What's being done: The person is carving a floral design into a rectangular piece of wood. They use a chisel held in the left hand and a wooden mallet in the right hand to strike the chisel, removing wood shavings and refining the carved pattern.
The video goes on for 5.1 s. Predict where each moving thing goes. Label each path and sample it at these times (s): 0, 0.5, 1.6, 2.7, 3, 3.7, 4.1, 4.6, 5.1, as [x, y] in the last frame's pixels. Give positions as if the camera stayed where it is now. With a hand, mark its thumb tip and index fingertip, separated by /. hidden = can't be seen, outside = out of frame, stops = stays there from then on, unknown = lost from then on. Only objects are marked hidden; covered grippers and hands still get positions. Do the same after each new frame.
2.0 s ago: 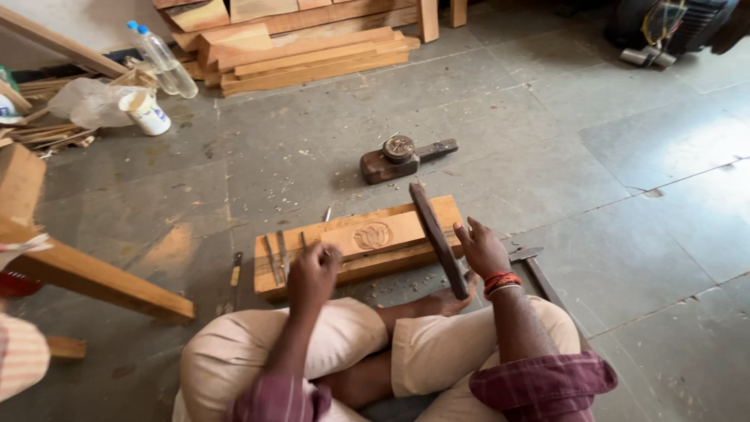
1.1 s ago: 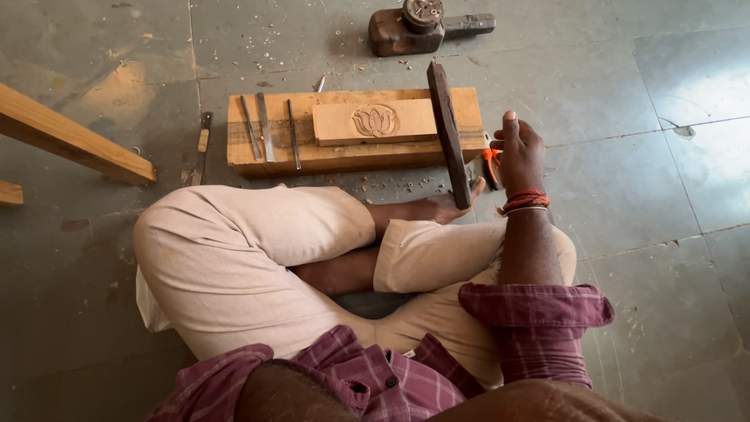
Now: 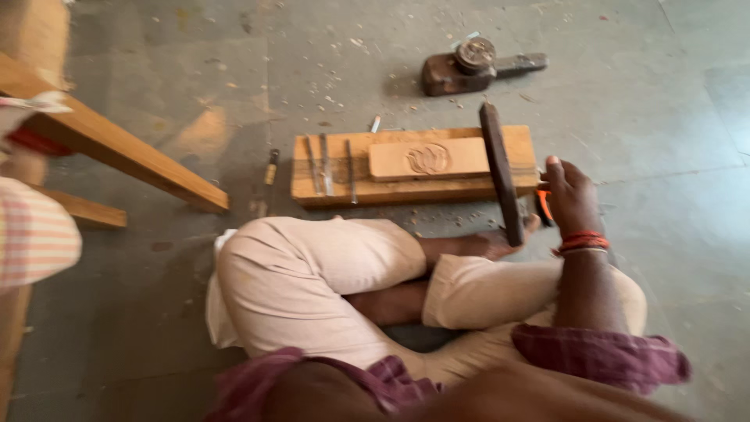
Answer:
dark wooden mallet stick: [502, 175] [491, 166] [476, 145] [473, 143] [472, 143] [473, 151] [477, 152] [469, 149] [476, 154]
wide flat steel chisel: [326, 164] [326, 164] [326, 164] [326, 164] [326, 164] [326, 164] [326, 164] [319, 142] [363, 132]
slim steel chisel with flared tip: [312, 164] [312, 164] [309, 150] [324, 128] [326, 131] [299, 157] [308, 137] stops
left hand: [389, 234]/[381, 248] [310, 173]/[304, 179] [309, 176]/[299, 170] [319, 153]/[309, 151] [322, 158]/[312, 156] [299, 168]/[288, 170] [321, 174]/[309, 178] [321, 174]/[309, 177] [352, 162]/[347, 144]
right hand: [546, 161]/[540, 168] [491, 194]/[510, 178] [472, 199]/[493, 173] [468, 199]/[492, 173] [469, 200]/[492, 174] [472, 200]/[490, 178] [477, 201]/[496, 181] [469, 201]/[490, 177] [467, 207]/[497, 176]

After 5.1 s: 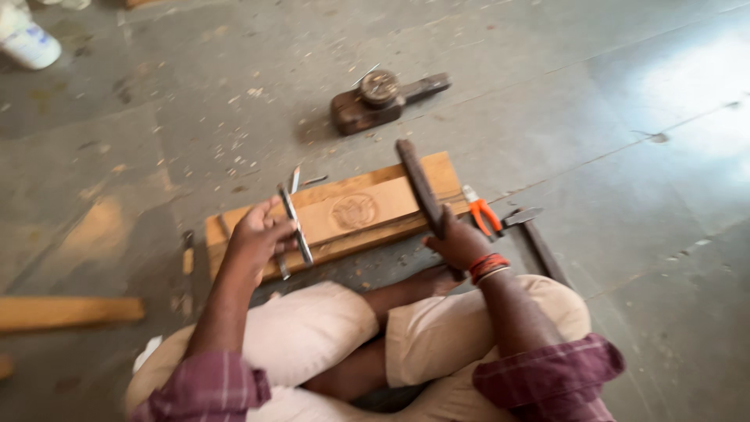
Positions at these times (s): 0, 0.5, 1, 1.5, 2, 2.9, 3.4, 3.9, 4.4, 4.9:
dark wooden mallet stick: [428, 207] [428, 199] [419, 207] [475, 172] [486, 168] [487, 168] [453, 192] [467, 184] [462, 184] [459, 183]
wide flat steel chisel: [295, 224] [360, 207] [368, 203] [375, 198] [381, 195] [383, 195] [383, 193] [387, 198] [387, 191] [385, 191]
left hand: [291, 223]/[283, 200] [325, 225]/[333, 223] [345, 221]/[344, 226] [424, 244]/[416, 247] [428, 207]/[422, 218] [430, 204]/[420, 221] [424, 195]/[419, 214] [431, 198]/[427, 218] [425, 192]/[421, 210] [427, 190]/[422, 207]
right hand: [424, 241]/[449, 202] [423, 234]/[446, 197] [421, 233]/[429, 236] [467, 203]/[465, 213] [459, 207]/[468, 200] [463, 213]/[468, 197] [444, 228]/[454, 217] [450, 216]/[456, 218] [460, 207]/[455, 211] [460, 203]/[455, 208]

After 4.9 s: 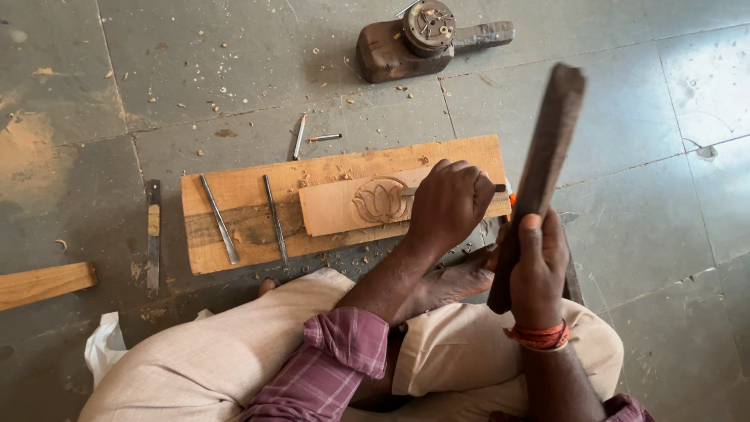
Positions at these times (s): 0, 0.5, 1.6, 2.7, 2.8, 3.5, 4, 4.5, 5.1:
dark wooden mallet stick: [538, 188] [524, 198] [544, 202] [537, 199] [529, 199] [513, 212] [523, 202] [549, 185] [561, 187]
wide flat steel chisel: [451, 190] [447, 185] [452, 194] [447, 189] [447, 189] [442, 181] [431, 183] [450, 211] [442, 190]
left hand: [486, 180]/[471, 197] [475, 166]/[465, 185] [476, 174]/[464, 189] [472, 165]/[462, 184] [472, 167]/[462, 184] [461, 154]/[454, 174] [449, 155]/[443, 169] [464, 193]/[455, 202] [464, 163]/[457, 182]
right hand: [532, 218]/[517, 216] [527, 219]/[511, 211] [535, 228]/[523, 209] [527, 226]/[516, 210] [519, 227]/[510, 206] [515, 235]/[520, 195] [505, 241]/[526, 187] [539, 226]/[545, 182] [557, 219]/[551, 181]

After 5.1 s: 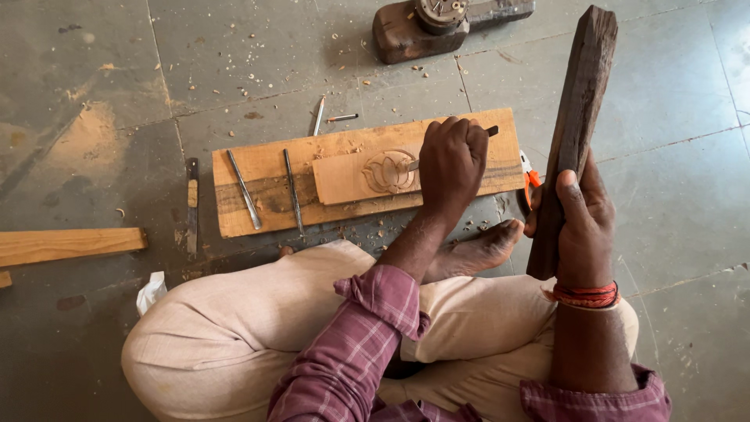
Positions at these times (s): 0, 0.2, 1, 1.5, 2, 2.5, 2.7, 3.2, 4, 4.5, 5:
dark wooden mallet stick: [573, 141] [571, 140] [572, 165] [574, 182] [561, 180] [551, 182] [550, 176] [548, 157] [561, 152] stops
wide flat steel chisel: [450, 149] [449, 147] [241, 146] [259, 185] [272, 183] stops
thin dark steel chisel: [293, 191] [293, 191] [293, 191] [293, 191] [300, 181] [407, 127] [443, 132] [451, 151] [455, 159] stops
left hand: [476, 125]/[470, 145] [474, 125]/[468, 144] [233, 128]/[236, 133] [286, 201]/[272, 200] [308, 188]/[303, 189] [406, 148]/[412, 132] [437, 148]/[448, 135] [440, 163]/[453, 156] stops
right hand: [567, 173]/[565, 138] [565, 174]/[566, 137] [566, 190]/[563, 154] [571, 203]/[561, 174] [558, 197]/[552, 164] [546, 195]/[544, 161] [543, 194]/[543, 163] [522, 193]/[542, 151] [522, 201]/[558, 149] [520, 203]/[557, 148] [516, 201]/[556, 151]

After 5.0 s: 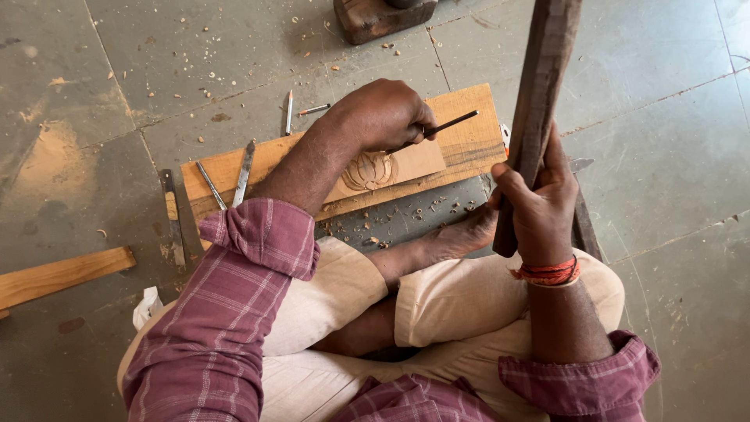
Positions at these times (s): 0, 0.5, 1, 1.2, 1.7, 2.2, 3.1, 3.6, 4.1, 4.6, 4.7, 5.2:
dark wooden mallet stick: [534, 117] [506, 131] [508, 123] [507, 121] [507, 121] [521, 94] [494, 39] [472, 58] [459, 54] [494, 61] [503, 98] [503, 134]
thin dark steel chisel: [434, 131] [426, 127] [426, 120] [427, 121] [421, 115] [420, 108] [402, 93] [397, 97] [395, 95] [375, 108] [362, 120] [302, 173]
left hand: [421, 141]/[432, 133] [412, 137]/[423, 129] [411, 135]/[422, 128] [410, 134]/[421, 127] [409, 128]/[416, 119] [409, 123]/[406, 118] [391, 114]/[395, 106] [389, 113]/[388, 110] [382, 113]/[384, 105] [379, 119]/[371, 117] [372, 132]/[367, 131] [310, 176]/[315, 173]
right hand: [497, 171]/[535, 113] [496, 179]/[511, 138] [487, 172]/[523, 120] [489, 168]/[530, 113] [491, 166]/[528, 110] [498, 158]/[532, 99] [501, 122]/[521, 43] [500, 115]/[497, 36] [499, 96]/[485, 14] [499, 133]/[517, 52] [501, 159]/[521, 93] [492, 156]/[492, 136]

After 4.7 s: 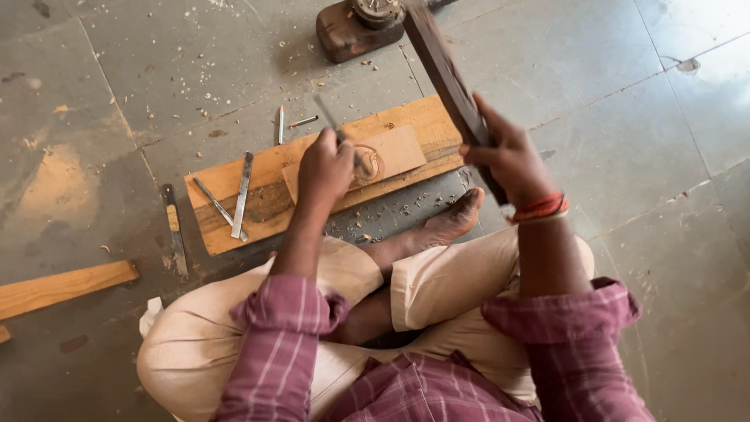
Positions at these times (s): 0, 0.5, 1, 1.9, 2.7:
dark wooden mallet stick: [457, 100] [463, 132] [481, 140] [467, 151] [467, 155]
thin dark steel chisel: [339, 132] [287, 181] [260, 209] [355, 201] [272, 201]
left hand: [347, 141]/[344, 142] [295, 183]/[299, 180] [268, 212]/[272, 210] [361, 212]/[351, 209] [235, 201]/[225, 205]
right hand: [462, 151]/[472, 95] [455, 152]/[455, 136] [468, 152]/[469, 145] [454, 164]/[455, 155] [456, 170]/[458, 157]

